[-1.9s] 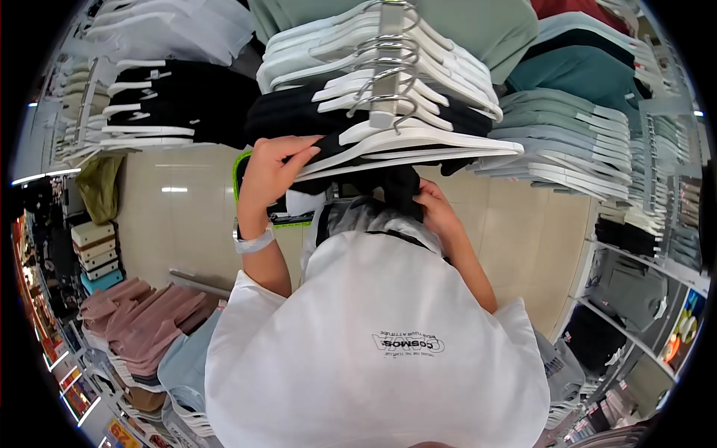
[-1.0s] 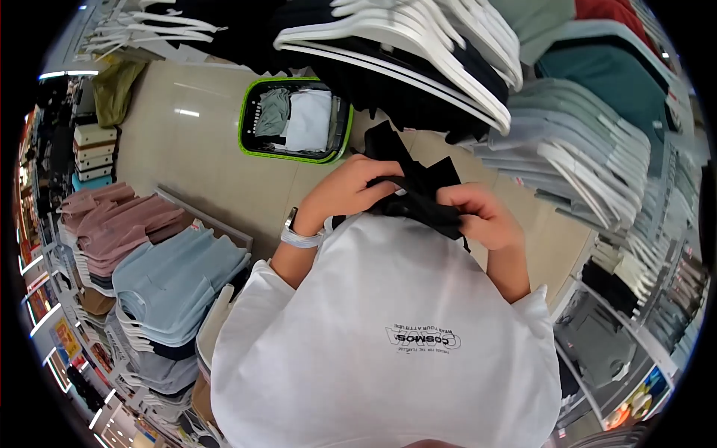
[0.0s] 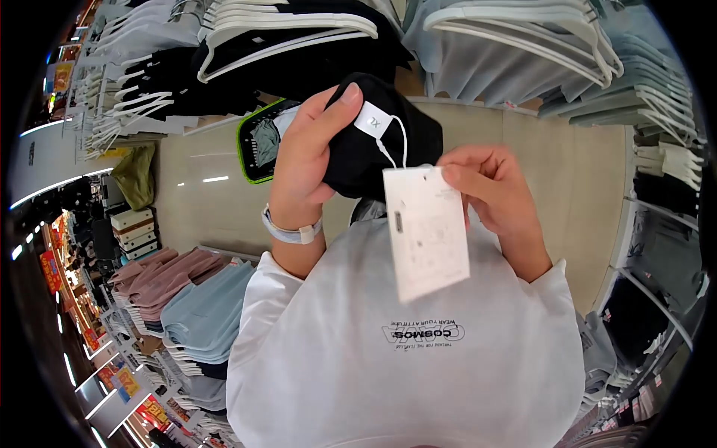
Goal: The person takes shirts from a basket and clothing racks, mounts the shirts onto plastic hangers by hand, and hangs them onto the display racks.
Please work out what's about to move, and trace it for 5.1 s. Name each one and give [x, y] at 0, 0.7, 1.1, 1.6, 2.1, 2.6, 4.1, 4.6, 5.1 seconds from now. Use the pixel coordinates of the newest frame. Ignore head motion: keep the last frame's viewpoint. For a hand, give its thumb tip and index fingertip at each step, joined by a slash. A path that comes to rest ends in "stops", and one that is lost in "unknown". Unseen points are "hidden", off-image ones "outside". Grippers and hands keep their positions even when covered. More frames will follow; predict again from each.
black T-shirt: [375, 151] [398, 153] [427, 169] [446, 170] [441, 174] [414, 176] [292, 159] [284, 172] [301, 136]
left hand: [355, 90]/[384, 91] [367, 105]/[403, 107] [382, 127]/[421, 127] [401, 135]/[436, 133] [444, 177]/[461, 162] [426, 232]/[442, 206] [237, 172]/[234, 163] [220, 205]/[221, 198] [291, 148]/[304, 170]
right hand: [453, 174]/[436, 179] [450, 205]/[454, 210] [493, 192]/[478, 212] [524, 205]/[495, 210] [483, 174]/[479, 165] [456, 160]/[458, 125] [401, 212]/[446, 175] [412, 194]/[459, 179] [299, 157]/[306, 167]

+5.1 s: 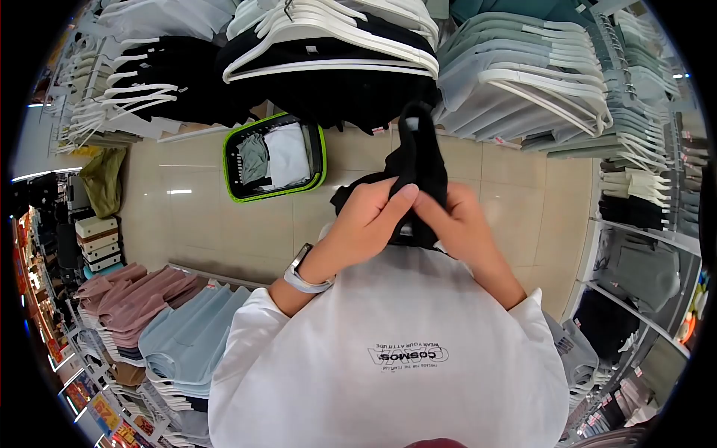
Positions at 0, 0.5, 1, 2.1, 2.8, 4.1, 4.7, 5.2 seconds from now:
black T-shirt: [414, 174] [417, 170] [423, 170] [456, 175] [468, 171] [478, 179] [422, 241] [368, 275]
left hand: [413, 185]/[409, 207] [408, 194]/[405, 213] [428, 205]/[415, 209] [436, 211]/[437, 174] [395, 171]/[411, 163] [373, 218]/[364, 205] [282, 272]/[281, 247] [270, 303]/[272, 301]
right hand: [413, 195]/[410, 204] [401, 236]/[409, 215] [412, 236]/[414, 224] [465, 161]/[501, 161] [504, 158]/[548, 161] [551, 169]/[564, 141] [560, 330]/[562, 306] [460, 385]/[427, 360]

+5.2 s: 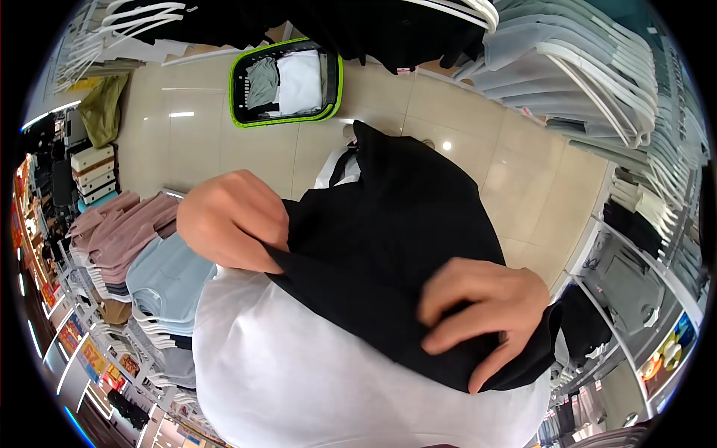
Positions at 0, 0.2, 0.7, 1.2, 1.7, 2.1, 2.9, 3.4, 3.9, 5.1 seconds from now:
black T-shirt: [398, 246] [398, 239] [427, 281] [431, 237] [453, 203] [436, 193] [428, 216] [475, 204] [522, 191] [420, 251]
left hand: [270, 265]/[273, 264] [270, 242]/[284, 230] [487, 254]/[500, 239] [387, 273]/[431, 243] [439, 203]/[442, 183] [402, 126]/[414, 145] [377, 288]/[370, 275] [393, 239]/[376, 221] [404, 167]/[419, 156] [432, 237]/[461, 215]
right hand: [473, 387]/[447, 355] [487, 396]/[402, 345] [478, 393]/[415, 354] [386, 221]/[362, 207] unknown

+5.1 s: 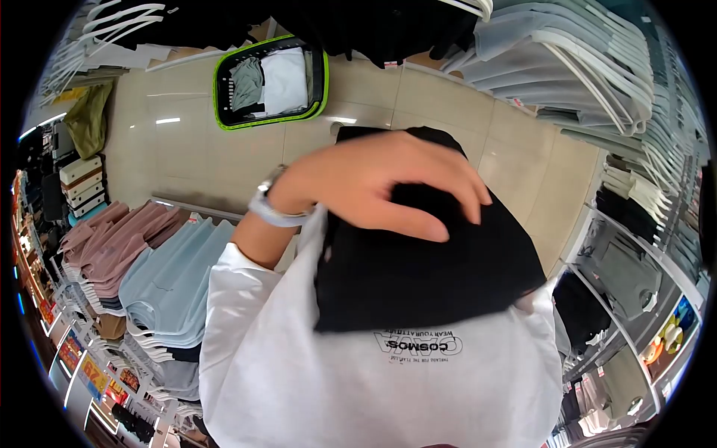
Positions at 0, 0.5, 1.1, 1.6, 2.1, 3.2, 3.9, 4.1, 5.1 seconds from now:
black T-shirt: [426, 258] [416, 266] [457, 263] [436, 264] [430, 267] [432, 184] [357, 195] [328, 193] [162, 144]
left hand: [439, 242]/[469, 215] [445, 251]/[488, 254] [464, 235]/[490, 222] [440, 222]/[466, 219] [439, 209]/[476, 216] [411, 197]/[429, 178] [363, 196]/[382, 175] [315, 217]/[333, 198] [207, 137]/[209, 141]

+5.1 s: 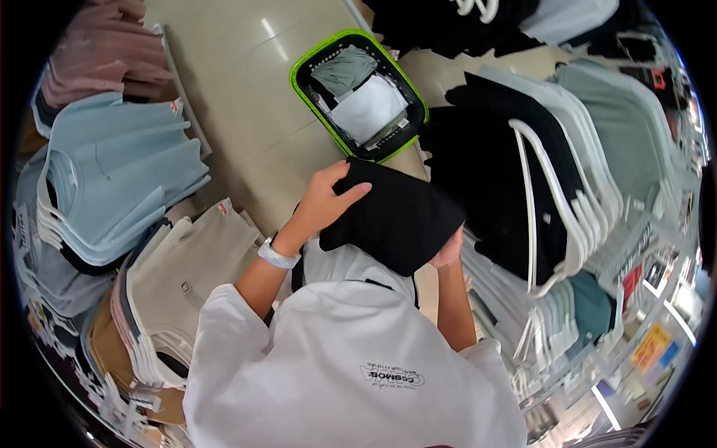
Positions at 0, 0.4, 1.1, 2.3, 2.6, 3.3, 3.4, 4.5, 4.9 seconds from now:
black T-shirt: [394, 215] [376, 161] [335, 62] stops
white T-shirt: [369, 110] [369, 110] [366, 112] [389, 129] [401, 141] [370, 113] [356, 130] [314, 188] [328, 191]
left hand: [370, 190]/[360, 186] [348, 155]/[342, 139] [317, 94]/[307, 83] [404, 139]/[405, 135] [413, 197]/[405, 191] [304, 55]/[329, 72] [314, 77]/[330, 82] [298, 212]/[313, 205] [325, 225]/[368, 214]
right hand: [456, 217]/[433, 199] [409, 150]/[406, 148] [378, 82]/[390, 79] [372, 113]/[367, 114] [366, 78]/[357, 78] [329, 107]/[326, 92] [319, 116]/[318, 98] [323, 225]/[335, 161] [337, 246]/[346, 244]

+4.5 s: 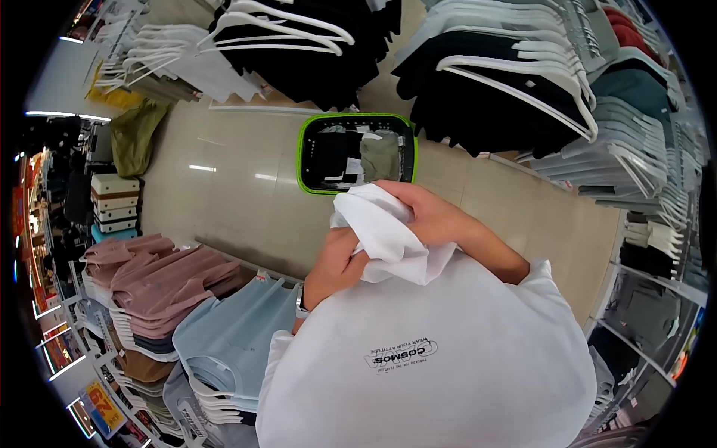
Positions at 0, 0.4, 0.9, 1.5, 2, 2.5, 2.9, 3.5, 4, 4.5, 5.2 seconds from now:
white T-shirt: [387, 233] [408, 231] [429, 195] [382, 180] [288, 197] [199, 184] [145, 176] [137, 154] [116, 135] [116, 110] [119, 93]
left hand: [372, 245]/[378, 236] [383, 235]/[403, 210] [314, 191]/[326, 179] [220, 172]/[221, 159] [188, 215]/[199, 198] [132, 213]/[143, 200] [91, 214]/[100, 207] [136, 190]/[139, 184] [123, 149]/[123, 148] [109, 125]/[109, 126] [112, 106]/[112, 107]
right hand: [381, 236]/[359, 204] [400, 240]/[403, 234] [516, 166]/[505, 161] [539, 102]/[522, 105] [437, 101]/[438, 110] [344, 37]/[341, 48] [234, 96]/[254, 93] [133, 127]/[133, 129] [104, 134]/[105, 132] [126, 87]/[130, 78] [129, 67]/[134, 53]

